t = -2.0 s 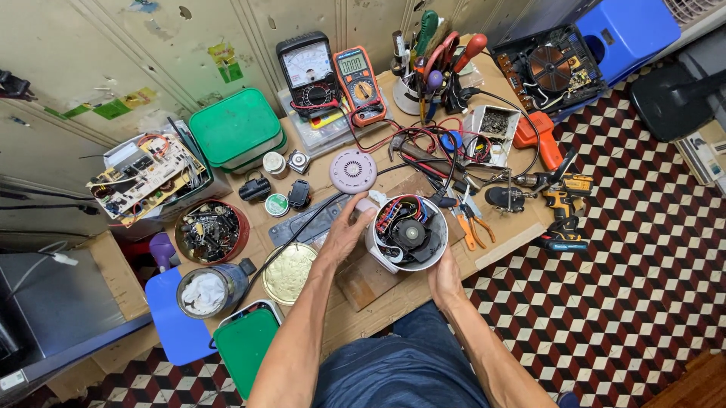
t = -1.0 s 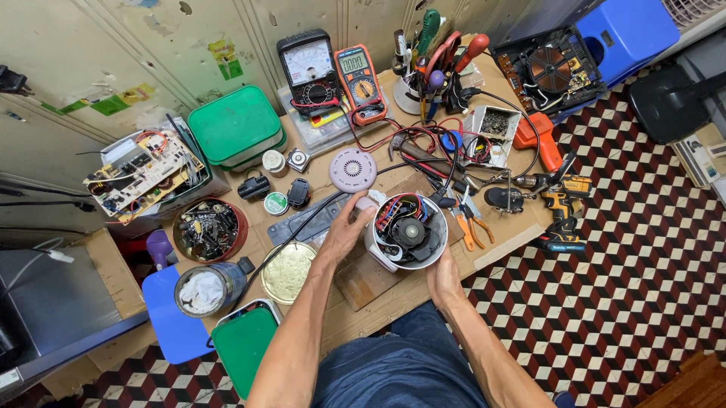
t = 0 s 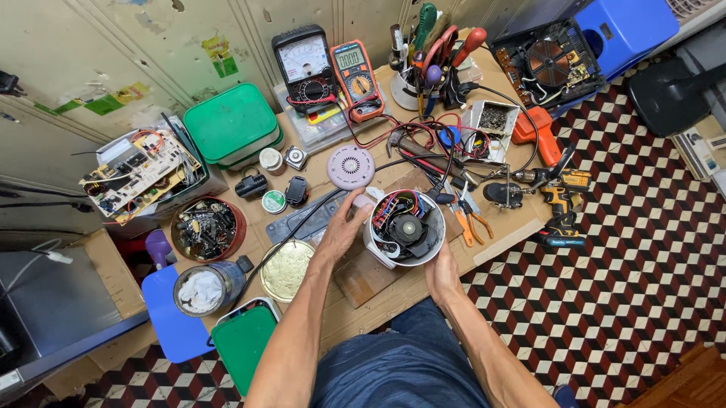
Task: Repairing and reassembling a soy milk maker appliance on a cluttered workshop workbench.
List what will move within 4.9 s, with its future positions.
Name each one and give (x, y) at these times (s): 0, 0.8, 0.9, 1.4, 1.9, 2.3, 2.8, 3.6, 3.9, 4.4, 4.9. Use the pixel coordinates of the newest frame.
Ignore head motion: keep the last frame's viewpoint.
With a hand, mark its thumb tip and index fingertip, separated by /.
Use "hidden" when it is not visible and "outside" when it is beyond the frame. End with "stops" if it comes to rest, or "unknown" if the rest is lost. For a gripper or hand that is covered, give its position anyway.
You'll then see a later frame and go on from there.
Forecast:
white soy milk maker: (403, 229) (404, 228) (404, 229) (408, 224) (418, 224) (419, 221) (418, 214) (424, 206) stops
left hand: (371, 206)/(365, 188) (372, 206)/(365, 188) (372, 206)/(365, 188) (375, 205)/(365, 189) (386, 207)/(371, 191) (387, 206)/(369, 190) (385, 204)/(365, 191) (399, 182)/(378, 170) stops
right hand: (442, 232)/(426, 220) (442, 232)/(427, 221) (443, 232)/(427, 221) (446, 224)/(431, 215) (455, 217)/(439, 206) (455, 213)/(437, 207) (447, 212)/(432, 204) (459, 213)/(435, 207) stops

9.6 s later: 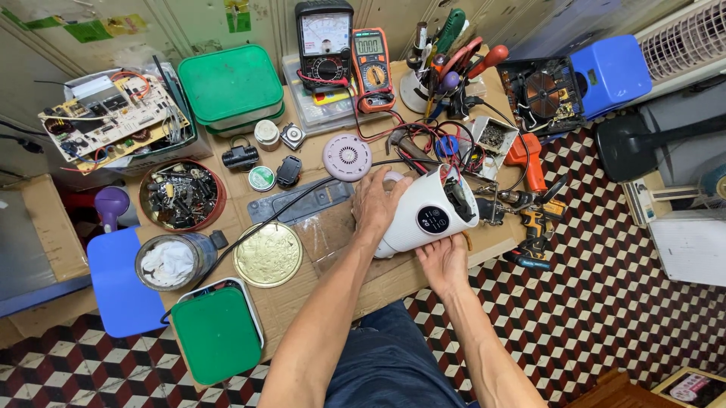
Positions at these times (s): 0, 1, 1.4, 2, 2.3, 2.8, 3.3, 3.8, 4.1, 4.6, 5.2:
white soy milk maker: (428, 211) (425, 214) (411, 224) (394, 234) (389, 232) (389, 234) (391, 243) (389, 245) (389, 239) stops
left hand: (410, 181)/(387, 167) (408, 184)/(386, 173) (394, 198)/(375, 188) (367, 211)/(348, 208) (362, 210)/(345, 211) (361, 212)/(346, 216) (363, 218)/(350, 227) (343, 209)/(352, 242) (340, 203)/(347, 233) (343, 202)/(348, 219) (349, 200)/(350, 218)
right hand: (455, 226)/(430, 218) (456, 224)/(430, 220) (447, 231)/(426, 225) (439, 226)/(417, 229) (433, 223)/(411, 226) (434, 223)/(412, 227) (436, 228)/(411, 231) (435, 232)/(412, 234) (434, 227)/(410, 227) stops

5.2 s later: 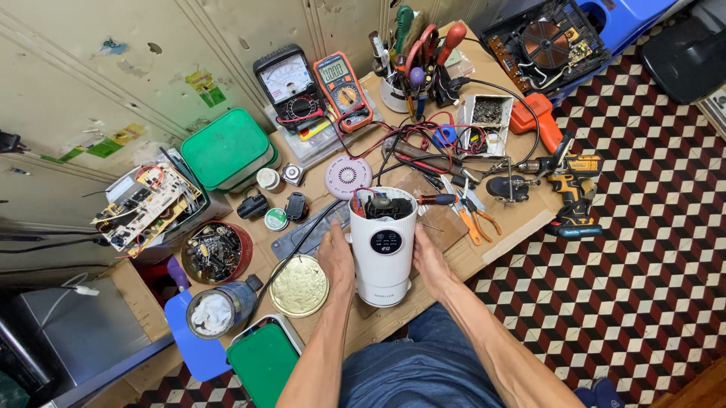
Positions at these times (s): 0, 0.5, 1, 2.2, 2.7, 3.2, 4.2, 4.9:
right hand: (420, 224)/(407, 227) (426, 243)/(418, 234) (419, 256)/(417, 235) (414, 259)/(415, 232) (412, 258)/(416, 233) (400, 262)/(417, 230) (386, 235)/(414, 205) (401, 234)/(416, 208)

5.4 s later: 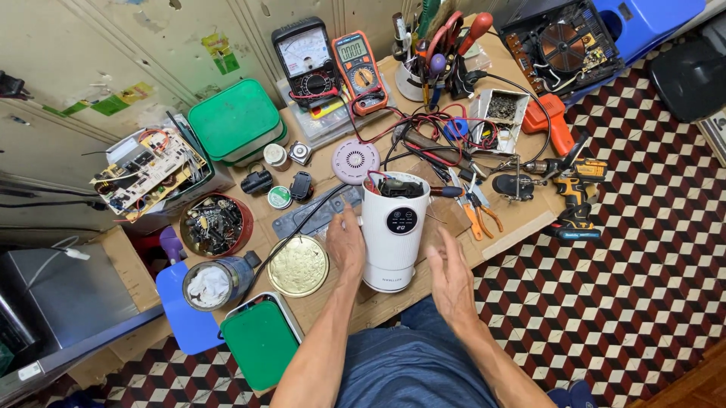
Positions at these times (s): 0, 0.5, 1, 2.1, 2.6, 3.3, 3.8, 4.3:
white soy milk maker: (392, 230) (392, 229) (393, 230) (393, 231) (394, 231) (394, 233) (405, 220) (405, 220)
left hand: (348, 207)/(354, 227) (346, 209)/(355, 224) (348, 209)/(355, 226) (350, 211)/(357, 228) (350, 212)/(356, 226) (351, 216)/(355, 226) (365, 196)/(364, 213) (373, 194)/(365, 209)
right hand: (430, 249)/(440, 228) (376, 289)/(385, 261) (377, 288)/(385, 260) (378, 270)/(390, 243) (393, 285)/(394, 270) (434, 213)/(419, 216) (449, 205)/(429, 203) (449, 208)/(429, 203)

